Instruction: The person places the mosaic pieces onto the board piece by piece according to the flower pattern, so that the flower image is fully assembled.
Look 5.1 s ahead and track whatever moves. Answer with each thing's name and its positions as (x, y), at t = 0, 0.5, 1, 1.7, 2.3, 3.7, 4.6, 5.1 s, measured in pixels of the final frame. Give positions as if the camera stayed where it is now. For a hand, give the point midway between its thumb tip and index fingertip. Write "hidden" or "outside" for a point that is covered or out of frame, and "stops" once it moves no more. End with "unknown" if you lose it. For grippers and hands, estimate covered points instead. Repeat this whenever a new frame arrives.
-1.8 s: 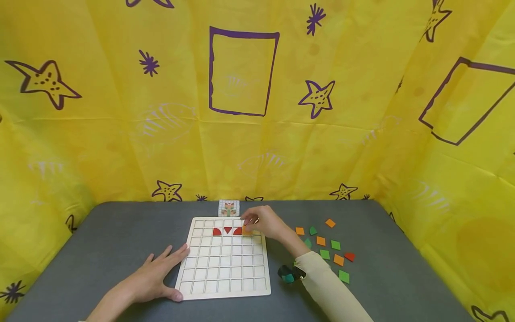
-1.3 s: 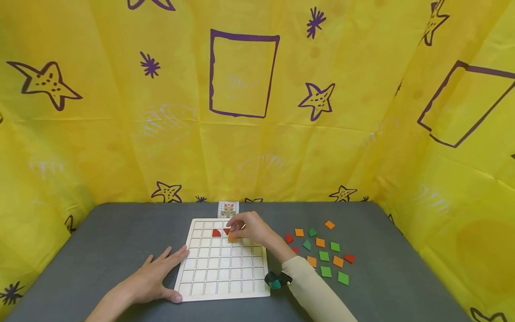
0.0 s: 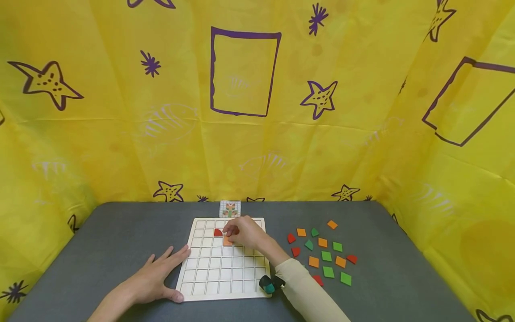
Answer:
orange square tile: (301, 232) (301, 232) (301, 232) (301, 232) (301, 232) (287, 227) (261, 231) (245, 238)
right hand: (222, 239) (222, 239) (237, 231) (271, 226) (293, 232) (281, 225) (253, 229) (235, 238)

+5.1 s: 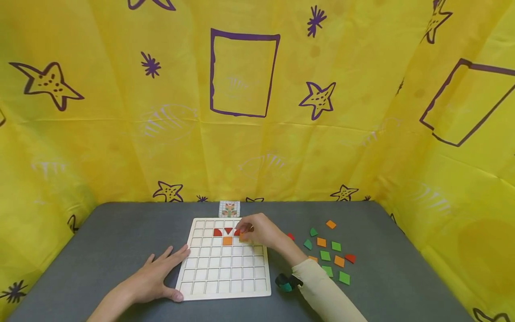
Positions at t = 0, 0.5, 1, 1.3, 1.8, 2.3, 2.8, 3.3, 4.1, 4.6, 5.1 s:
right hand: (235, 237) (229, 238) (229, 239) (229, 239) (229, 239) (229, 238) (246, 227) (285, 225) (325, 220) (327, 224) (328, 223)

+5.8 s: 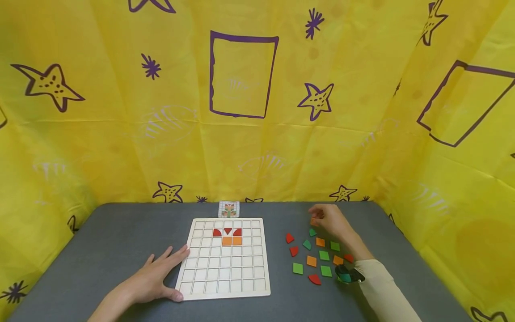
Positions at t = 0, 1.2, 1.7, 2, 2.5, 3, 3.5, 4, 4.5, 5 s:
orange square tile: (315, 222) (275, 223) (248, 229) (233, 234) (217, 239) stops
right hand: (310, 219) (267, 222) (240, 227) (223, 232) (207, 237) (207, 238) (208, 239) (209, 240) (225, 235) (255, 230)

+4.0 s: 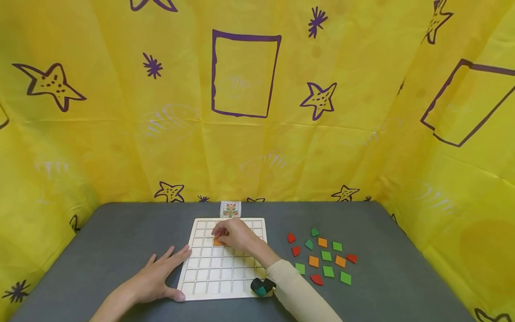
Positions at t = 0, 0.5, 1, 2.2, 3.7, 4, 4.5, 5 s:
orange square tile: (323, 242) (323, 242) (323, 242) (323, 242) (315, 236) (309, 234) (300, 233) (286, 231)
right hand: (210, 240) (227, 235) (257, 230) (319, 238) (313, 235) (307, 233) (296, 231) (282, 229)

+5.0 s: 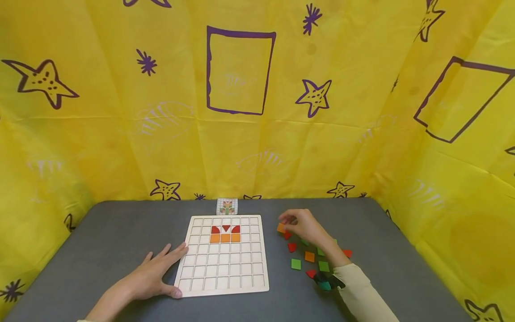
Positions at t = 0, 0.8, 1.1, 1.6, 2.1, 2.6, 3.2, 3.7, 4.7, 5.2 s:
orange square tile: (282, 228) (254, 237) (245, 239) (233, 243) (224, 248) stops
right hand: (278, 226) (249, 234) (240, 239) (226, 242) (218, 245) (219, 246) (220, 244) (245, 230) (300, 238) (302, 244)

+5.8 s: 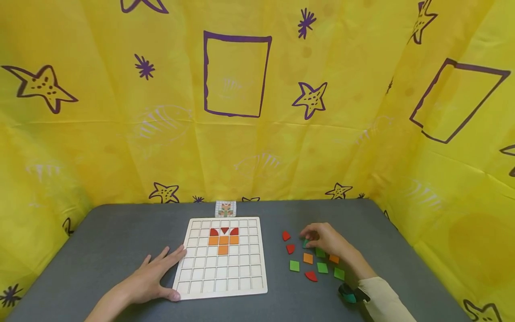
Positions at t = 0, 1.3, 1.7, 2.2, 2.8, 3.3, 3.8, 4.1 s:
dark green quarter-circle tile: (306, 242) (289, 237) (275, 238) (256, 242) (238, 246) (233, 249) stops
right hand: (301, 244) (285, 240) (271, 240) (252, 246) (233, 246) (227, 248) stops

